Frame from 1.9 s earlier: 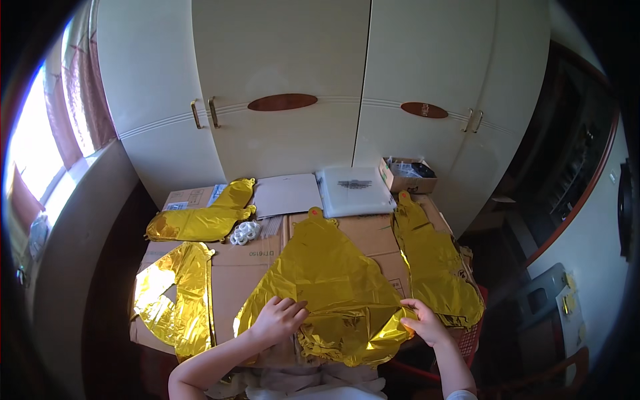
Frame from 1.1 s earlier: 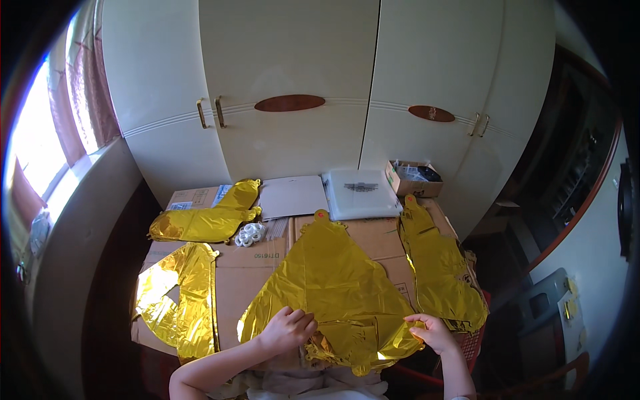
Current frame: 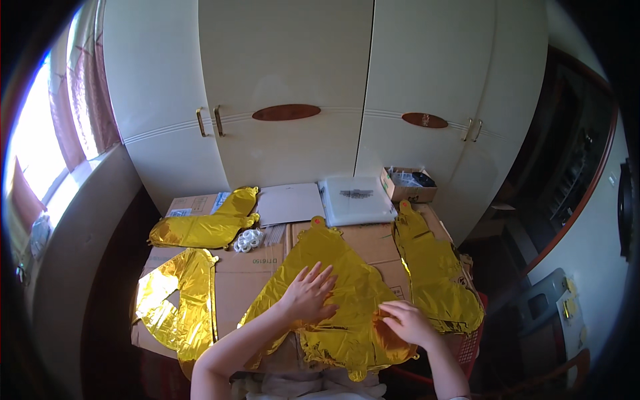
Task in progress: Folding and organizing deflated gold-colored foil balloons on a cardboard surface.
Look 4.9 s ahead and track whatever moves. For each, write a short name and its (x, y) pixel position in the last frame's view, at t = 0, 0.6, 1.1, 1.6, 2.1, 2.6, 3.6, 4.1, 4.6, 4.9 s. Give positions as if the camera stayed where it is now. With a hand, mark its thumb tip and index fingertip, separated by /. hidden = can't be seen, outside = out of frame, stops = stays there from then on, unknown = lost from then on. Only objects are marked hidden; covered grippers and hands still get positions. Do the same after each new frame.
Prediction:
right hand: (384, 319)/(382, 307) (369, 274)/(380, 268) (359, 269)/(356, 267) (354, 291)/(349, 278) (351, 302)/(346, 269) (354, 303)/(348, 268) (353, 304)/(346, 259) (412, 332)/(423, 318) (397, 370)/(393, 365) (391, 364)/(394, 352)

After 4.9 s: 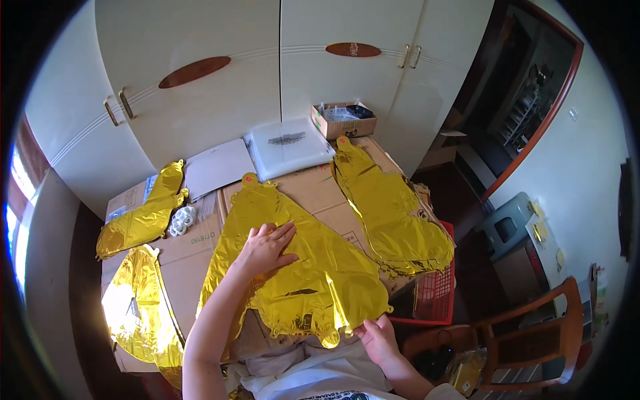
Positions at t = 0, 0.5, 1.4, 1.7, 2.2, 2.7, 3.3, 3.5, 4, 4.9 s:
right hand: (364, 320)/(365, 305) (338, 331)/(344, 306) (316, 333)/(304, 311) (312, 333)/(300, 314) (340, 305)/(335, 286) (330, 309)/(322, 290) (324, 315)/(314, 290) (325, 316)/(312, 289) (327, 322)/(314, 286) (337, 325)/(324, 316)

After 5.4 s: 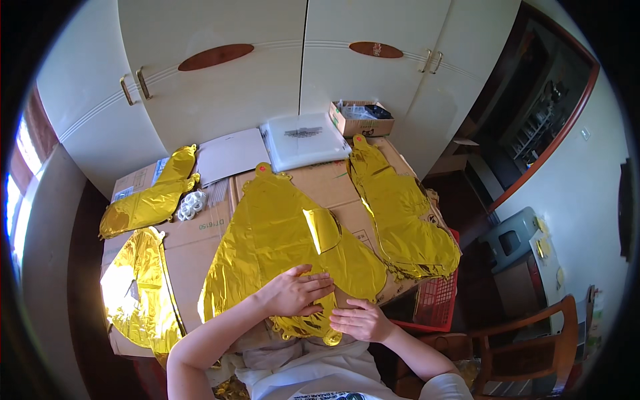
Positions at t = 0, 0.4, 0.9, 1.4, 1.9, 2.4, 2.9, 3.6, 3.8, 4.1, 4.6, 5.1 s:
left hand: (321, 309)/(332, 287) (321, 310)/(335, 292) (318, 322)/(340, 305) (316, 323)/(337, 304) (316, 325)/(324, 284) (315, 326)/(324, 288) (303, 293)/(312, 269) (303, 296)/(312, 267) (304, 296)/(311, 267) (305, 297)/(312, 267) (310, 306)/(321, 291) (322, 309)/(326, 295)
right hand: (341, 326)/(332, 325) (340, 328)/(334, 328) (344, 334)/(338, 330) (338, 299)/(335, 292) (332, 299)/(330, 286) (332, 300)/(330, 286) (332, 301)/(329, 286) (330, 302)/(327, 285) (330, 302)/(325, 285) (331, 304)/(325, 285) (331, 302)/(322, 272) (334, 309)/(322, 272)

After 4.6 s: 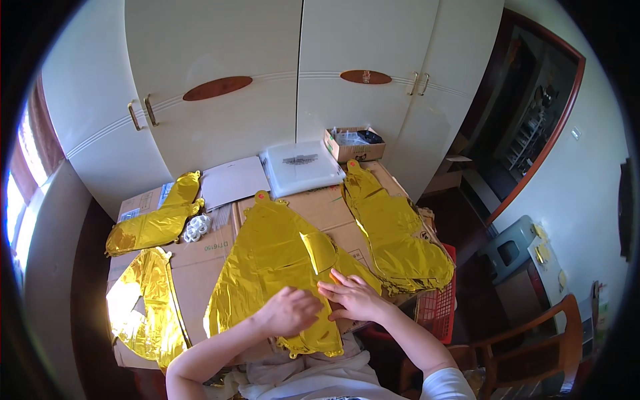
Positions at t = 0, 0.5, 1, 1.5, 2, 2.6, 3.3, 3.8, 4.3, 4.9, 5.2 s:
left hand: (310, 321)/(321, 306) (322, 323)/(325, 310) (321, 324)/(327, 309) (321, 324)/(330, 307) (322, 339)/(337, 321) (322, 349)/(342, 324) (324, 346)/(342, 323) (324, 347)/(343, 323) (325, 345)/(343, 320) (308, 290)/(298, 254) (301, 289)/(291, 255)
right hand: (331, 317)/(322, 289) (334, 324)/(322, 290) (345, 342)/(330, 325) (343, 337)/(336, 335) (344, 339)/(339, 339) (345, 277)/(344, 261) (311, 236)/(320, 238) (313, 265)/(307, 255) (309, 272)/(294, 245) (309, 274)/(293, 245) (302, 275)/(293, 235)

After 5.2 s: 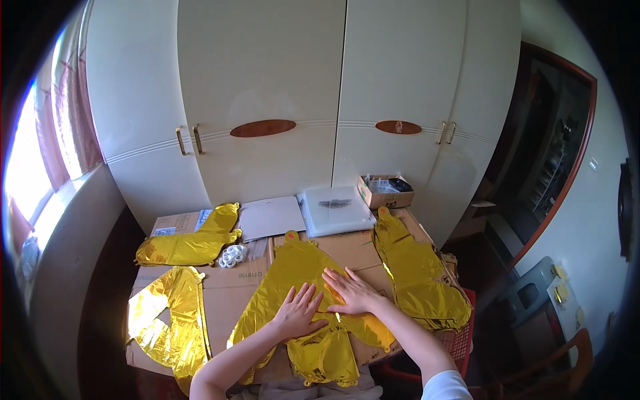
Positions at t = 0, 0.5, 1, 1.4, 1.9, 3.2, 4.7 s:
left hand: (326, 322)/(320, 291) (326, 324)/(319, 294) (325, 324)/(320, 294) (324, 325)/(319, 296) (323, 325)/(318, 296) (315, 329)/(298, 329) (315, 332)/(298, 328)
right hand: (328, 310)/(324, 273) (329, 315)/(325, 279) (331, 305)/(332, 279) (335, 299)/(344, 273) (371, 326)/(378, 299) (337, 327)/(336, 309) (328, 334)/(333, 303)

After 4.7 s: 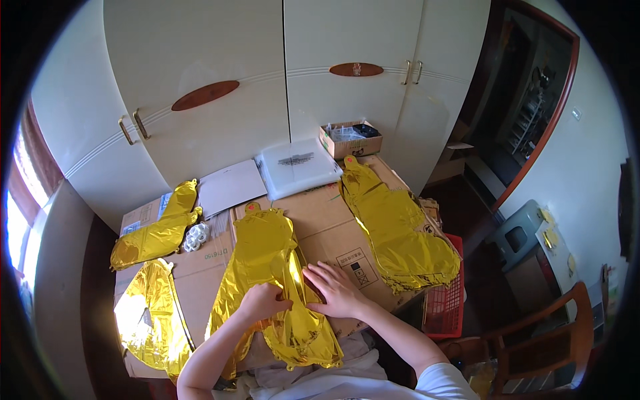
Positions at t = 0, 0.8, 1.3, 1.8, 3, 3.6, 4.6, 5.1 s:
left hand: (293, 305)/(276, 303) (289, 305)/(273, 302) (286, 290)/(276, 281) (303, 233)/(294, 235) (291, 234)/(286, 234) (290, 232)/(284, 228) (316, 316)/(318, 292) (311, 293)/(307, 280)
right hand: (307, 305)/(307, 270) (331, 310)/(321, 308) (333, 313)/(324, 311) stops

